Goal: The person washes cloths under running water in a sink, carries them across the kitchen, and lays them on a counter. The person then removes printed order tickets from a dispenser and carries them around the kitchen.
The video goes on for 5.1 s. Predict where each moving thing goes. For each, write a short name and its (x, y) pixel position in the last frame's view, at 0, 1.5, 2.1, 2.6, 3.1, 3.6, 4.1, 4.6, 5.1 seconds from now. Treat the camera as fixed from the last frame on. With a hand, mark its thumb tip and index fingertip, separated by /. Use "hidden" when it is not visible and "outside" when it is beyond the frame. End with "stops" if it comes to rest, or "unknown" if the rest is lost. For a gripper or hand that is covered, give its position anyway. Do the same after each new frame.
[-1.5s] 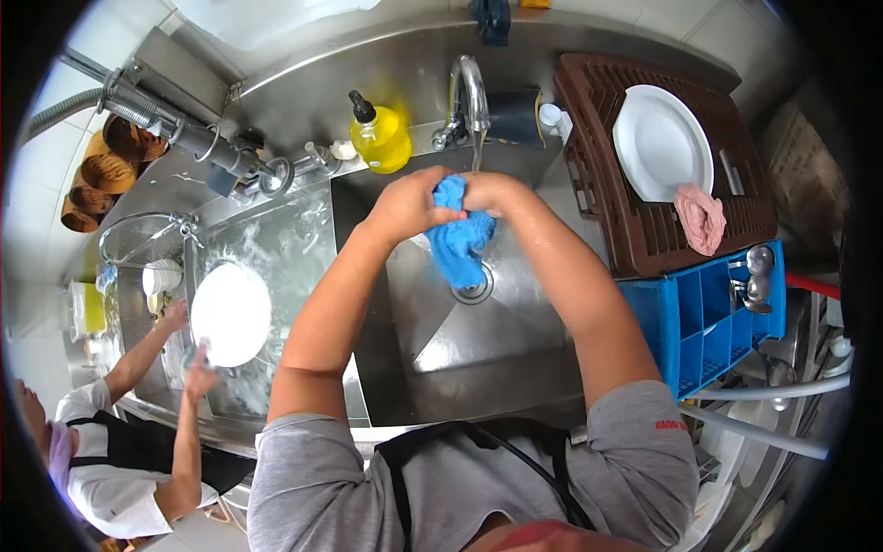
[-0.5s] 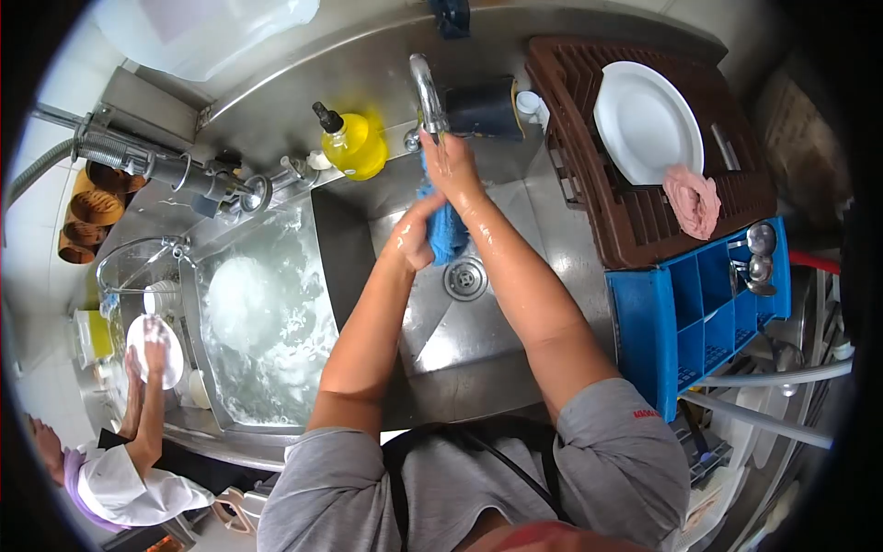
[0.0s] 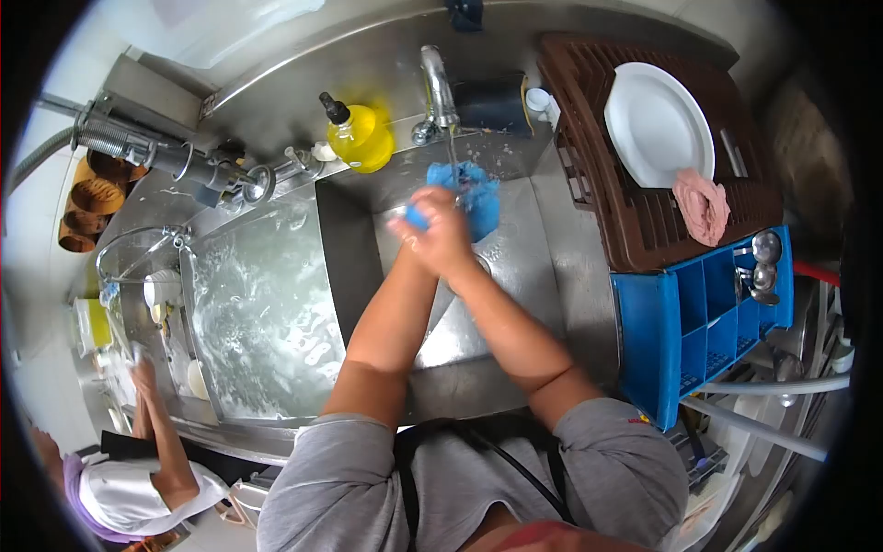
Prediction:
blue cloth: (462, 197) (434, 212) (461, 225) (453, 206) (461, 239) (470, 212) (451, 187) (459, 221) (486, 197)
left hand: (431, 174)/(442, 172) (403, 163)/(428, 171) (432, 162)/(448, 167) (451, 196)/(452, 196) (446, 167)/(462, 182) (464, 179)/(457, 181) (432, 168)/(455, 181) (483, 216)/(480, 219) (507, 212)/(517, 198)
right hand: (408, 214)/(424, 199) (447, 196)/(449, 184) (437, 166)/(444, 172) (469, 201)/(473, 186) (441, 169)/(451, 183) (456, 211)/(470, 186) (458, 189)/(449, 176) (447, 187)/(428, 186) (509, 183)/(466, 147)

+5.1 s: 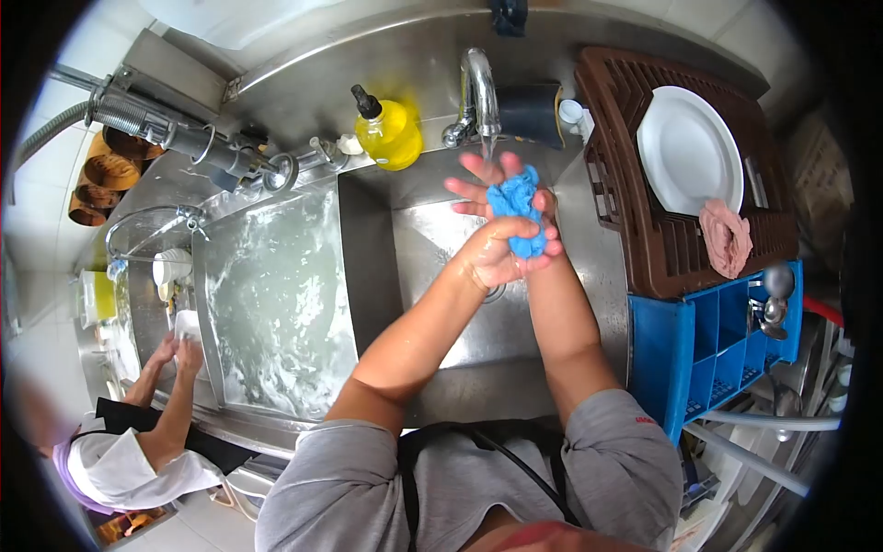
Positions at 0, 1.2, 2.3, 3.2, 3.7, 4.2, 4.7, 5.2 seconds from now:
blue cloth: (517, 210) (454, 250) (352, 376) outside outside outside outside outside
pink cloth: (726, 237) (726, 237) (723, 231) (317, 548) outside outside outside outside
chrome faucet handle: (455, 134) (439, 151) (422, 218) hidden hidden hidden hidden hidden
left hand: (537, 227)/(548, 214) (454, 278)/(431, 256) (348, 380)/(343, 368) outside outside outside outside outside
right hand: (543, 199)/(503, 157) (439, 170)/(446, 145) (720, 215)/(715, 200) (281, 543)/(281, 536) outside outside outside outside

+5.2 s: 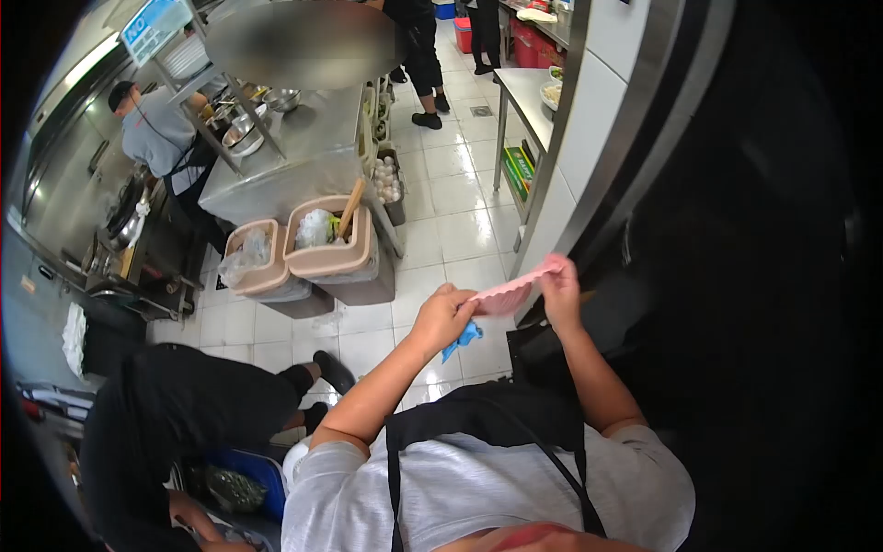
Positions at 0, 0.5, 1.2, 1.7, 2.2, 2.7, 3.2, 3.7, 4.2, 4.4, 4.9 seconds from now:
blue cloth: (462, 338) (428, 175) (423, 10) (474, 22) (521, 31) (537, 19) (580, 19) (590, 24) (600, 29) (601, 42) (599, 49)
pink cloth: (510, 291) (467, 146) (422, 48) (482, 27) (527, 43) (557, 32) (576, 18) (578, 24) (596, 34) (595, 49) (594, 56)
left hand: (473, 309)/(474, 305) (445, 163)/(452, 157) (411, 1)/(412, 0) (469, 18)/(470, 18) (514, 28)/(515, 31) (539, 10)/(540, 14) (578, 12)/(586, 18) (584, 21)/(585, 26) (591, 31)/(600, 31) (593, 45)/(600, 48) (595, 55)/(595, 56)
right hand: (542, 280)/(546, 270) (457, 144)/(467, 144) (420, 54)/(416, 39) (478, 20)/(476, 20) (524, 32)/(524, 38) (554, 27)/(558, 29) (590, 7)/(586, 9) (614, 8)/(614, 10) (613, 39)/(620, 44) (648, 44)/(657, 49) (731, 36)/(731, 37)

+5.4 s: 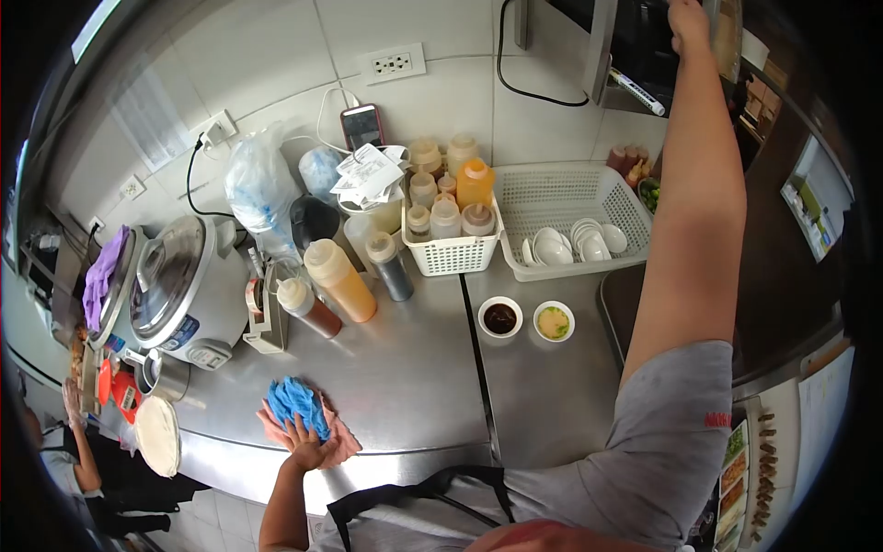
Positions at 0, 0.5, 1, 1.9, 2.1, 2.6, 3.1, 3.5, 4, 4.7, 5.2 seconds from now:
white order ticket: hidden (489, 60) (218, 377) hidden hidden hidden hidden hidden hidden hidden hidden
white order ticket: hidden (524, 150) (153, 349) (160, 518) (152, 546) outside hidden hidden hidden hidden hidden
white order ticket: hidden (525, 169) (143, 355) (160, 518) (152, 546) hidden hidden hidden hidden hidden hidden
left hand: (336, 442)/(312, 421) (285, 389)/(297, 375) (148, 367)/(155, 341) (162, 529)/(161, 521) outside/(154, 546) outside unknown
right hand: outside (541, 36)/(524, 30) (208, 342)/(184, 324) unknown

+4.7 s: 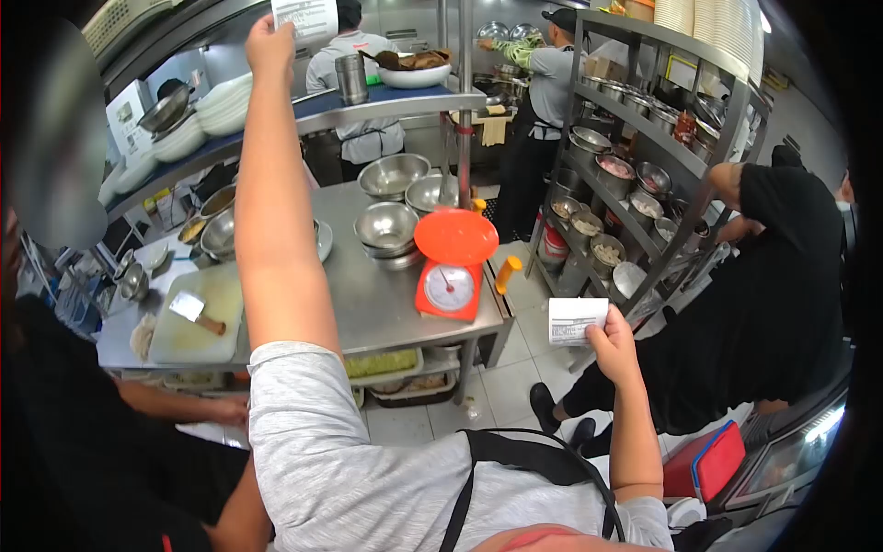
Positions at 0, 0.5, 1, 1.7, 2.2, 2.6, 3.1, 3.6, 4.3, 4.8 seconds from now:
white order ticket: (305, 17) outside hidden hidden hidden hidden hidden hidden hidden hidden
white order ticket: (577, 322) (521, 292) (609, 331) (696, 496) (760, 443) (749, 382) (781, 344) (786, 256) (752, 130) hidden
left hand: (292, 21)/(285, 15) outside outside (698, 488)/(701, 478) (734, 430)/(731, 411) (692, 358)/(688, 352) (792, 333)/(795, 313) (769, 270)/(763, 259) (731, 227)/(725, 209) (730, 214)/(725, 208)
right hand: (591, 327)/(586, 312) (536, 299)/(532, 287) (615, 340)/(621, 326) (692, 508)/(701, 490) (757, 453)/(765, 442) (748, 395)/(753, 381) (782, 354)/(784, 340) (788, 267)/(789, 257) (757, 134)/(761, 125) (731, 90)/(729, 81)

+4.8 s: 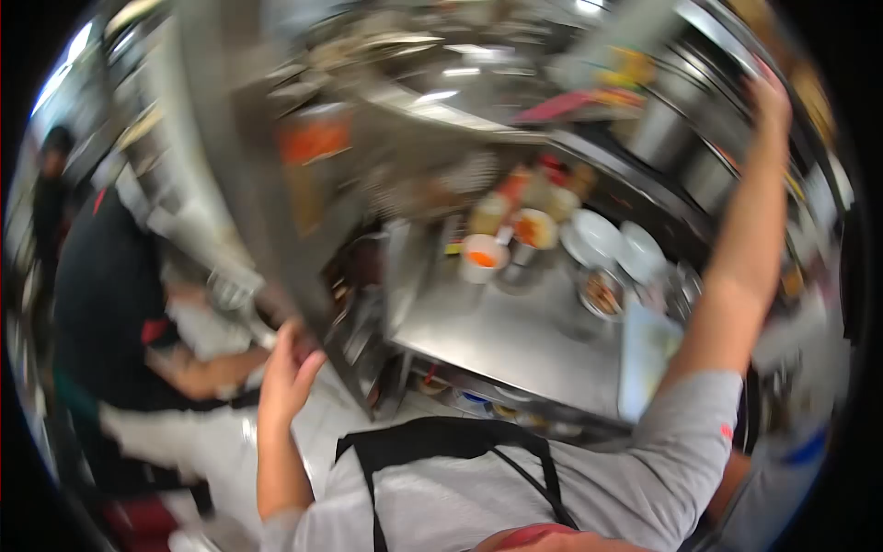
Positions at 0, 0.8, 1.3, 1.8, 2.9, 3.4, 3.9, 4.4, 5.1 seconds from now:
right hand: (754, 79)/(752, 57) (158, 474)/(146, 457) unknown

